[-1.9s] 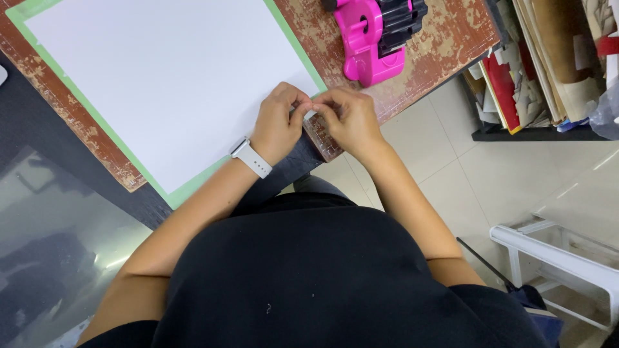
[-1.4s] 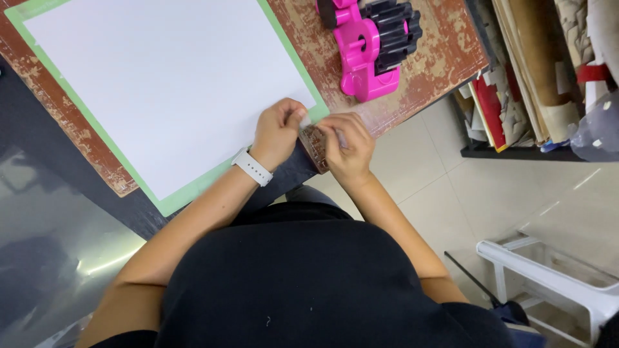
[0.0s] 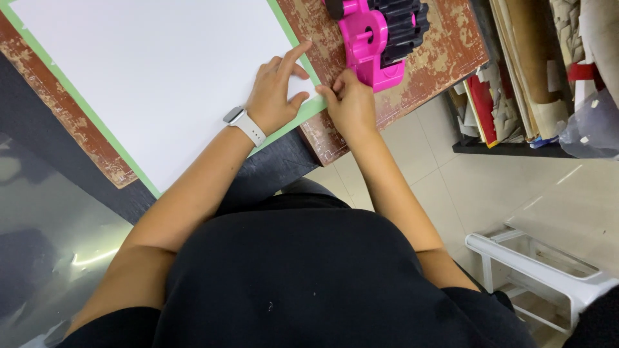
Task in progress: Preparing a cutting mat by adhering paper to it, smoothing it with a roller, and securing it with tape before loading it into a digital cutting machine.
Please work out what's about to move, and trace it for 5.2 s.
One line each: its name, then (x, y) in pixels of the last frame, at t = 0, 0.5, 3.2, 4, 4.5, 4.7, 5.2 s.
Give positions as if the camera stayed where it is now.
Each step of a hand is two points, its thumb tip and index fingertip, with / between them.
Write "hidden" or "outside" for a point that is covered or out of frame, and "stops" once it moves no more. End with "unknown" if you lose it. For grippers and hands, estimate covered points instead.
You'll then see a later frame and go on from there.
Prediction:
pink tape dispenser with black wheel: (377, 35) (377, 35) (377, 35) (365, 21) (372, 21) stops
small piece of masking tape: (309, 41) (309, 58) hidden outside stops
left hand: (306, 96)/(309, 45) (305, 88)/(312, 53) outside (373, 93)/(364, 30) (364, 100)/(360, 29) (371, 97)/(363, 28) (371, 94)/(360, 30)
right hand: (320, 88)/(338, 92) (316, 117)/(334, 95) unknown

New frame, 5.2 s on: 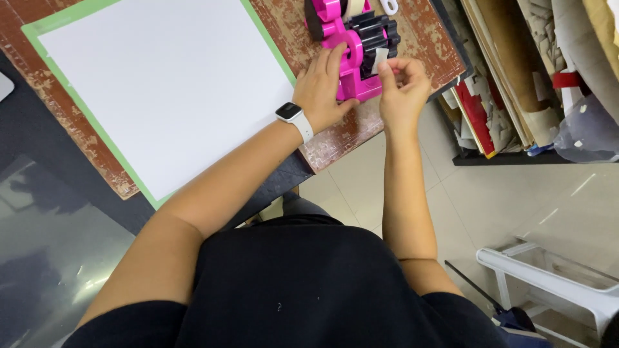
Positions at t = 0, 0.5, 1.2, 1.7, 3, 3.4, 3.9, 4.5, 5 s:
green cutting mat with white paper: (166, 85) (166, 85) (166, 85) (166, 85) (166, 85) (166, 85) (166, 85) (166, 85) (181, 70)
small piece of masking tape: (380, 60) (271, 152) (156, 153) (58, 18) (52, 30) (43, 27) hidden hidden hidden
small piece of masking tape: hidden hidden hidden outside hidden outside (55, 112) (107, 157) (186, 121)
left hand: (358, 101)/(343, 44) (273, 157)/(270, 157) (149, 150)/(159, 159) (69, 55)/outside (78, 59)/(3, 20) (61, 91)/(34, 57) (127, 140)/(104, 105) (139, 158)/(157, 139) (218, 191)/(206, 139)
right hand: (381, 64)/(383, 67) (278, 152)/(280, 153) (158, 150)/(164, 152) (56, 15)/(57, 14) (47, 30)/(66, 5) (44, 9)/(51, 19) (123, 103)/(123, 93) (153, 129)/(150, 135) (228, 114)/(214, 97)

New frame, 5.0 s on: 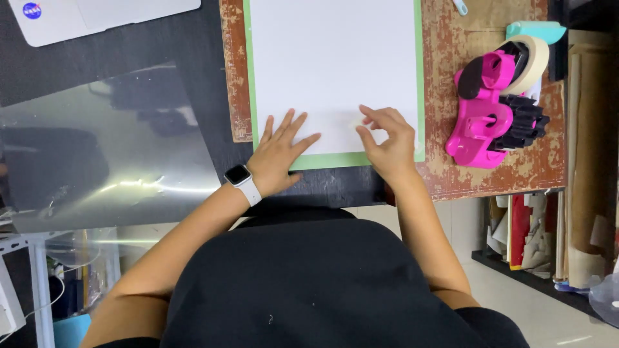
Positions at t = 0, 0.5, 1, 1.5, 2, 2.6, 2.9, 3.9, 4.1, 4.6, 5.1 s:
green cutting mat with white paper: (336, 70) (335, 51) (323, 53) stops
small piece of masking tape: (356, 124) (354, 105) (292, 135) (284, 134) (292, 134) hidden hidden (278, 141) stops
small piece of masking tape: hidden hidden hidden hidden hidden hidden hidden (485, 144) (393, 165) (357, 156) (345, 155)
left hand: (300, 181)/(319, 134) (336, 137)/(331, 95) (281, 125)/(285, 120) (283, 127)/(282, 122) (289, 130)/(279, 121) (279, 129)/(269, 121) (306, 128)/(301, 113) (401, 156)/(406, 141) (386, 177)/(394, 161) (356, 153)/(353, 161) (336, 141)/(338, 148)
right hand: (357, 126)/(358, 107) (358, 106)/(355, 103) (297, 131)/(300, 128) (284, 131)/(291, 132) (303, 130)/(310, 133) (554, 143)/(542, 122) (533, 102)/(516, 108) (485, 147)/(483, 152) (393, 167)/(394, 170) (360, 156)/(358, 158) (347, 158)/(344, 156)

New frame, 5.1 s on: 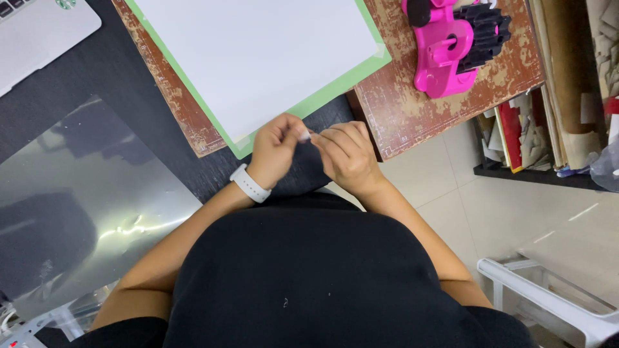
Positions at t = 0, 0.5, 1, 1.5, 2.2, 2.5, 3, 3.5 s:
small piece of masking tape: (312, 137) (309, 99) stops
small piece of masking tape: (303, 135) (289, 46) (290, 46) (291, 55) outside outside outside outside
left hand: (300, 123)/(305, 130) (287, 104)/(284, 53) (286, 104)/(285, 53) (286, 101)/(287, 57) (280, 84)/(261, 7) (274, 79)/outside (262, 7)/outside outside
right hand: (316, 139)/(312, 138) (311, 95)/(310, 97) (306, 96)/(307, 97) (326, 78)/(337, 70) (281, 22)/(271, 31) outside/(264, 4) outside outside

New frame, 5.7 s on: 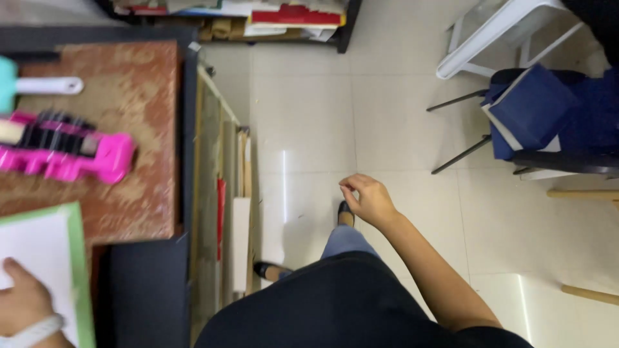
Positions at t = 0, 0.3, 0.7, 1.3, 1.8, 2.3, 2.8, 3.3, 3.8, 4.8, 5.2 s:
teal roller with white handle: (10, 85) (10, 85) (10, 85) (10, 85) (10, 85) (10, 85) (10, 85) (28, 79) (135, 127) (31, 279) outside
right hand: (343, 187)/(341, 188) (414, 135)/(410, 135) (464, 58)/(460, 57) outside outside (389, 76)/(376, 80) (164, 95)/(170, 95) (67, 85)/(32, 67) (171, 148)/(175, 145) (8, 264)/(27, 249) outside

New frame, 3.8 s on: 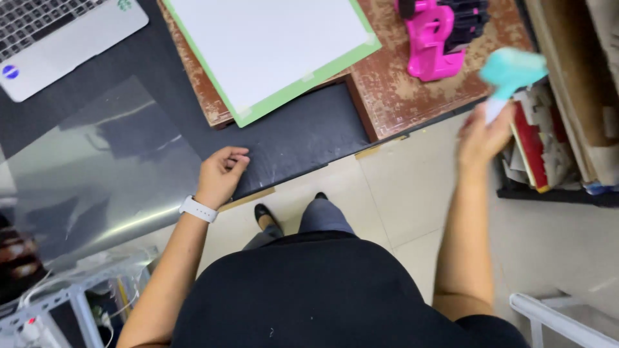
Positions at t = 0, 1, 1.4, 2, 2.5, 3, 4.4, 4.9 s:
green cutting mat with white paper: (266, 39) (266, 39) (266, 39) (266, 39) (266, 39) (249, 26) (402, 245) outside
teal roller with white handle: (511, 72) (306, 3) outside (262, 11) outside (374, 22) hidden hidden
left hand: (246, 158)/(246, 149) (256, 128)/(262, 142) (253, 130)/(260, 148) (252, 123)/(263, 136) (248, 123)/(257, 136) (225, 109)/(220, 92) (361, 268)/(381, 251) outside
right hand: (482, 105)/(484, 106) (337, 3)/(340, 9) outside (301, 60)/(292, 47) (222, 14)/outside (364, 91)/(373, 60) outside outside

